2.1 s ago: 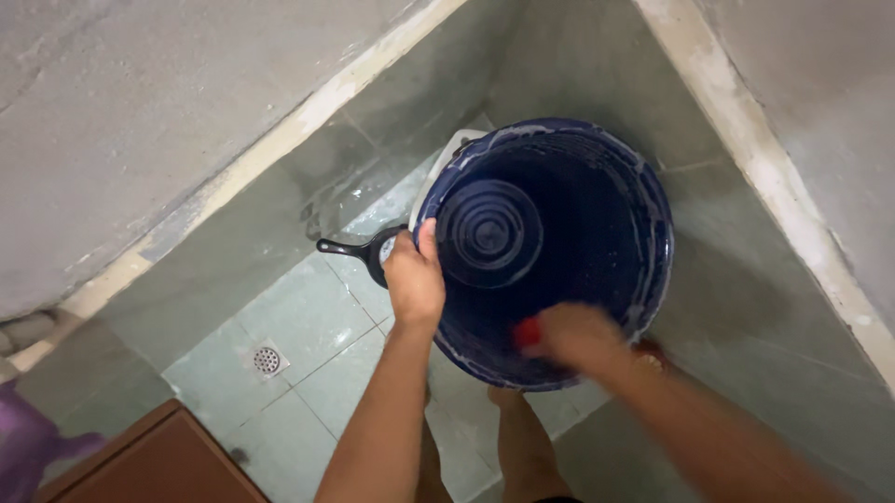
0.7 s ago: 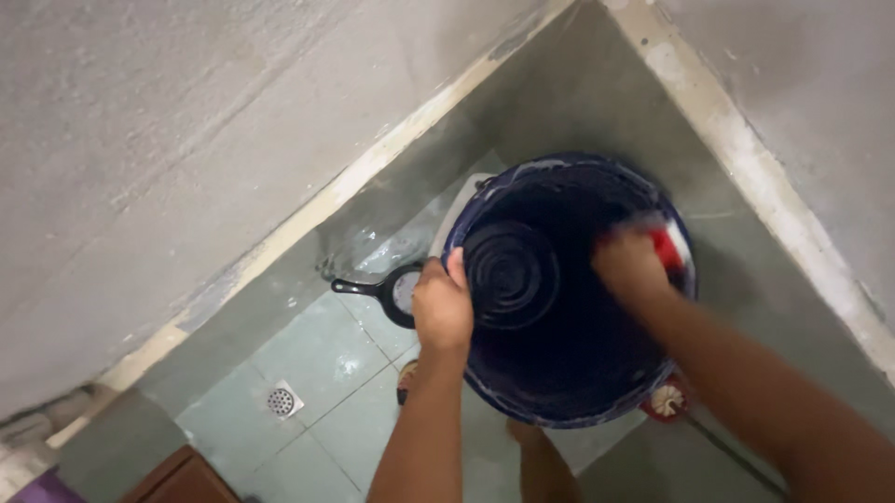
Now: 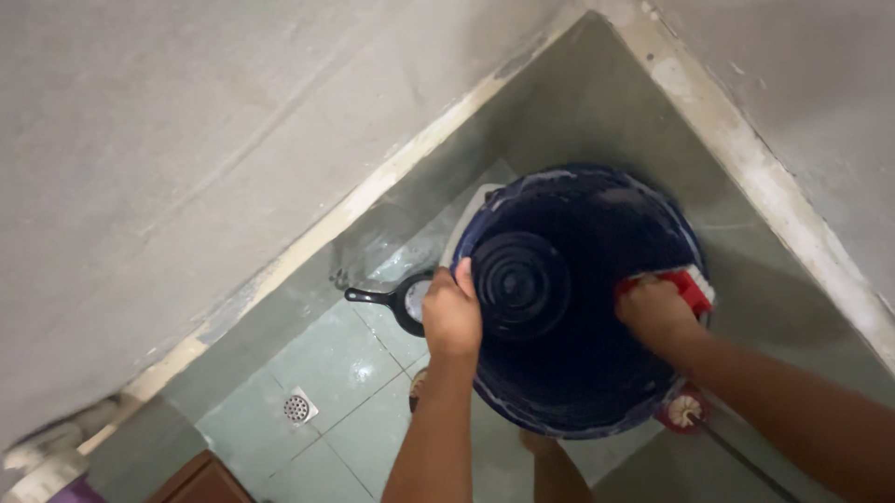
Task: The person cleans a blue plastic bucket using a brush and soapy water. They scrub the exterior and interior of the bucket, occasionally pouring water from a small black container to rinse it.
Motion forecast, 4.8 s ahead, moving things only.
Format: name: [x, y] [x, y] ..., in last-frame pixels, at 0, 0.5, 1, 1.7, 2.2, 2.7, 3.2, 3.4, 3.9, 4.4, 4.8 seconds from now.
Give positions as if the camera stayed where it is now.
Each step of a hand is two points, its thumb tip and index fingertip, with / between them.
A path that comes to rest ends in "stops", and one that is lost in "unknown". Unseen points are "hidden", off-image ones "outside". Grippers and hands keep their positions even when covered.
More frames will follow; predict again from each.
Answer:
blue plastic bucket: [580, 299] [577, 299] [581, 293] [591, 284] [591, 304] [575, 276] [548, 296] [545, 289] [541, 307] [538, 313] [530, 311]
red scrub brush with white bristles: [671, 289] [657, 260] [663, 285] [639, 228] [520, 369] [584, 324] [593, 316] [595, 311] [488, 346] [441, 301] [443, 291]
left hand: [464, 262]/[455, 282] [463, 265]/[454, 284] [464, 261]/[454, 281] [472, 261]/[462, 280] [475, 287]/[464, 301] [514, 203]/[489, 159] [516, 203]/[480, 199] [454, 235]/[433, 253] [428, 246]/[421, 272] [405, 247]/[405, 280] [395, 249]/[401, 280]
right hand: [640, 313]/[643, 314] [628, 283]/[633, 280] [618, 301]/[622, 297] [604, 247]/[610, 249] [496, 344]/[509, 357] [590, 295]/[573, 304] [591, 297]/[589, 305] [584, 301]/[591, 301] [483, 328]/[484, 325] [439, 276]/[446, 286] [445, 261]/[460, 266]

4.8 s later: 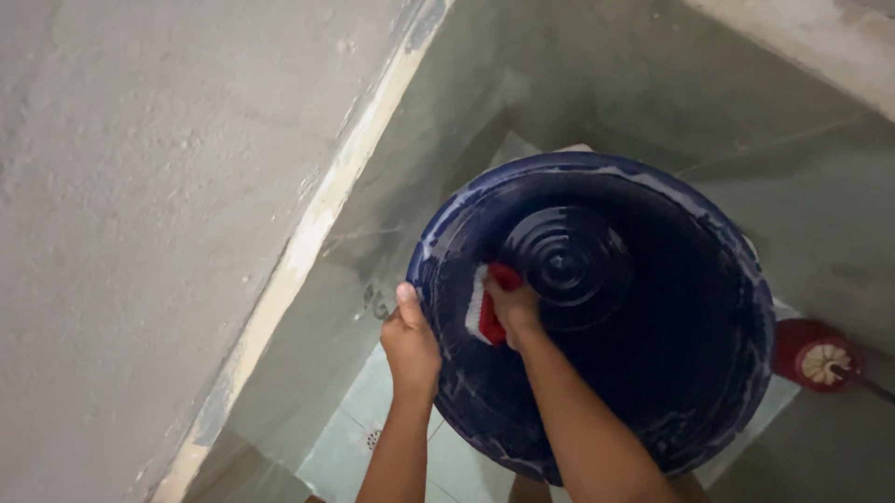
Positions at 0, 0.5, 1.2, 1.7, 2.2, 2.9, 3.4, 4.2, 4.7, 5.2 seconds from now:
blue plastic bucket: [590, 316] [578, 315] [609, 345] [613, 320] [569, 338] [611, 326] [611, 318] [617, 331] [617, 334] [613, 364]
red scrub brush with white bristles: [491, 303] [485, 300] [487, 294] [482, 293] [469, 289] [476, 301] [494, 307] [486, 300] [487, 300] [536, 343]
left hand: [403, 286]/[427, 314] [395, 285]/[417, 318] [424, 347]/[445, 351] [541, 175]/[498, 165] [444, 241]/[415, 249] [444, 277]/[429, 300] [446, 280]/[429, 306] [450, 288]/[429, 305] [449, 292]/[426, 310] [495, 256]/[454, 239]
right hand: [482, 270]/[504, 269] [476, 266]/[487, 264] [486, 267]/[491, 275] [478, 265]/[482, 264] [475, 259]/[473, 259] [472, 282]/[489, 275] [482, 284]/[494, 294] [487, 277]/[484, 275] [487, 280]/[488, 280] [512, 329]/[539, 321]

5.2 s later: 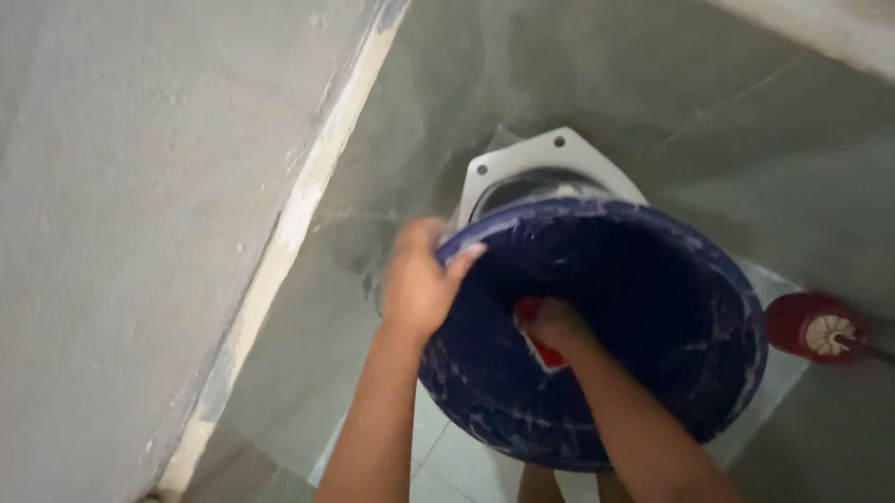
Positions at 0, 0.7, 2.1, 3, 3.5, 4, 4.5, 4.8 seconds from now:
blue plastic bucket: [592, 330] [600, 320] [580, 324] [592, 327] [583, 332] [611, 325] [577, 335] [570, 336]
red scrub brush with white bristles: [540, 334] [491, 263] [522, 241] [538, 323] [543, 324] [521, 318] [605, 314] [657, 311]
left hand: [469, 239]/[433, 229] [469, 231]/[435, 240] [443, 251]/[418, 263] [458, 239]/[431, 248] [435, 351]/[420, 337] [466, 303]/[457, 291] [473, 336]/[471, 326] [468, 327]/[467, 316]
right hand: [514, 322]/[541, 313] [480, 246]/[496, 242] [559, 201]/[541, 199] [511, 291]/[530, 282] [518, 304]/[543, 302] [504, 303]/[513, 301] [511, 317]/[514, 308] [607, 306]/[611, 306]

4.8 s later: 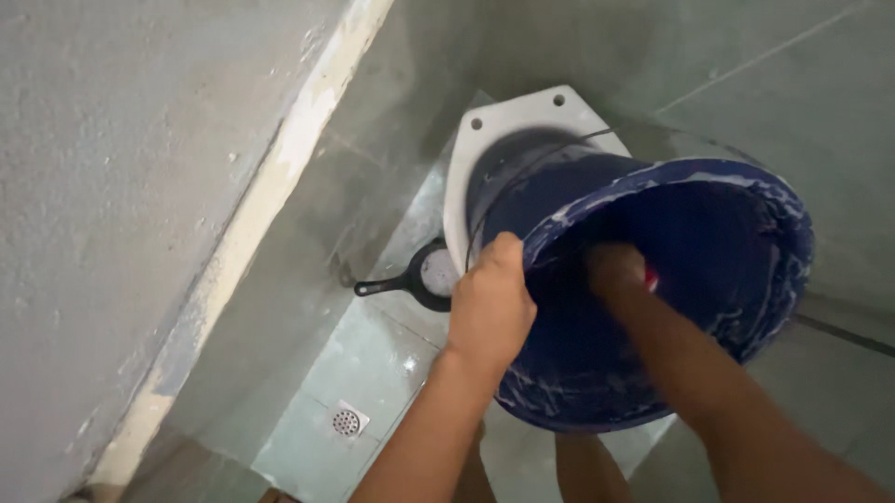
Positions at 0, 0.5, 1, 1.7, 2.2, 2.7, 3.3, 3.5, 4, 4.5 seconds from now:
blue plastic bucket: [632, 282] [633, 277] [643, 278] [637, 266] [646, 281] [660, 275] [623, 270] [657, 266] [674, 265] [670, 259]
red scrub brush with white bristles: [645, 277] [607, 294] [570, 310] [568, 316] [567, 321] [574, 314] [582, 305] [564, 309] [579, 319] [599, 289]
left hand: [510, 274]/[513, 261] [512, 275]/[511, 264] [515, 274]/[516, 265] [507, 262]/[507, 248] [506, 264]/[503, 247] [516, 255]/[510, 237] [515, 357]/[510, 350] [512, 301]/[502, 295] [609, 212]/[618, 191] [617, 215]/[624, 196]
right hand: [597, 270]/[599, 272] [558, 283]/[563, 273] [545, 301]/[558, 291] [611, 274]/[616, 274] [561, 302]/[563, 299] [579, 292]/[589, 291] [561, 301]/[585, 291] [534, 302]/[556, 296] [555, 294]/[556, 290] [566, 233]/[556, 223]

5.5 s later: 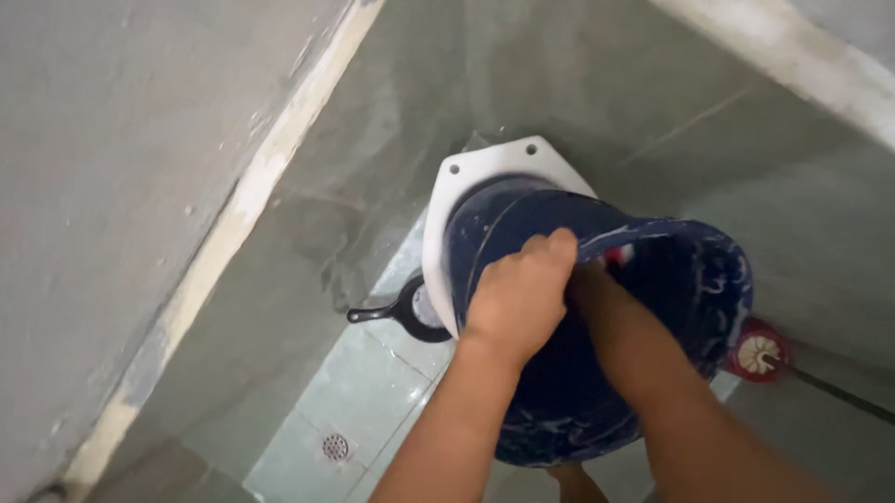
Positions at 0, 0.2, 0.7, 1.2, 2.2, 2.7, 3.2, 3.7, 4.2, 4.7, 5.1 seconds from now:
blue plastic bucket: [594, 310] [594, 313] [596, 325] [588, 344] [578, 337] [557, 315] [564, 344] [565, 338] [478, 296] [482, 294] [496, 290]
red scrub brush with white bristles: [613, 257] [613, 260] hidden hidden [640, 387] [688, 395] [737, 410] [696, 495] [681, 398] [671, 336] [700, 356]
left hand: [550, 276]/[556, 256] [548, 278]/[556, 252] [554, 261]/[553, 248] [573, 262]/[532, 262] [559, 281]/[529, 274] [538, 445]/[526, 436] outside/[498, 498] [404, 278]/[347, 230] [507, 356]/[427, 252] [625, 391]/[587, 283] [601, 358]/[574, 252]
right hand: [547, 219]/[541, 206] [551, 230]/[536, 216] [549, 275]/[549, 272] [556, 233]/[526, 226] [655, 371]/[638, 371] [655, 369]/[665, 359] [668, 425]/[657, 385] [685, 461]/[662, 381] [635, 384]/[593, 330] [641, 328]/[630, 328] [683, 341]/[668, 348]

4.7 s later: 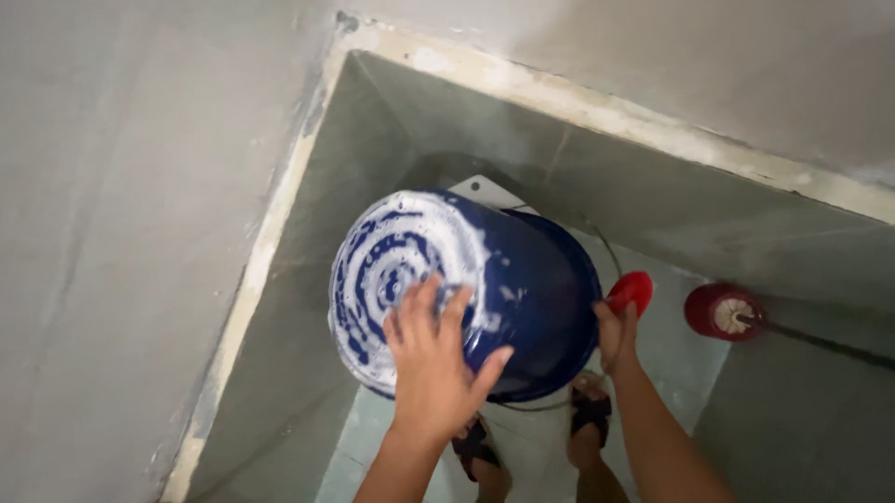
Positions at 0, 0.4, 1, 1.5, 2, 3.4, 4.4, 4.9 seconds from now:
blue plastic bucket: [464, 298] [458, 295] [452, 275] [472, 254] [481, 233] [519, 191] stops
red scrub brush with white bristles: [626, 298] [651, 310] [555, 332] [604, 266] [573, 265] [409, 384] [444, 352] [452, 352]
small black water dipper: [406, 353] [406, 353] [406, 353] [406, 353] [406, 353] [403, 381] [441, 347] [435, 360]
left hand: [507, 352]/[464, 290] [509, 333]/[472, 266] [505, 359]/[524, 298] [472, 394]/[522, 346] [379, 299]/[325, 269] [362, 389]/[361, 382] [411, 356]/[409, 348] [402, 372]/[401, 362]
right hand: [599, 297]/[594, 298] [631, 301]/[627, 308] [539, 325]/[543, 324] [581, 271]/[591, 250] [531, 283]/[563, 264] [407, 392]/[412, 368] [448, 359]/[444, 344] [448, 371]/[444, 356]

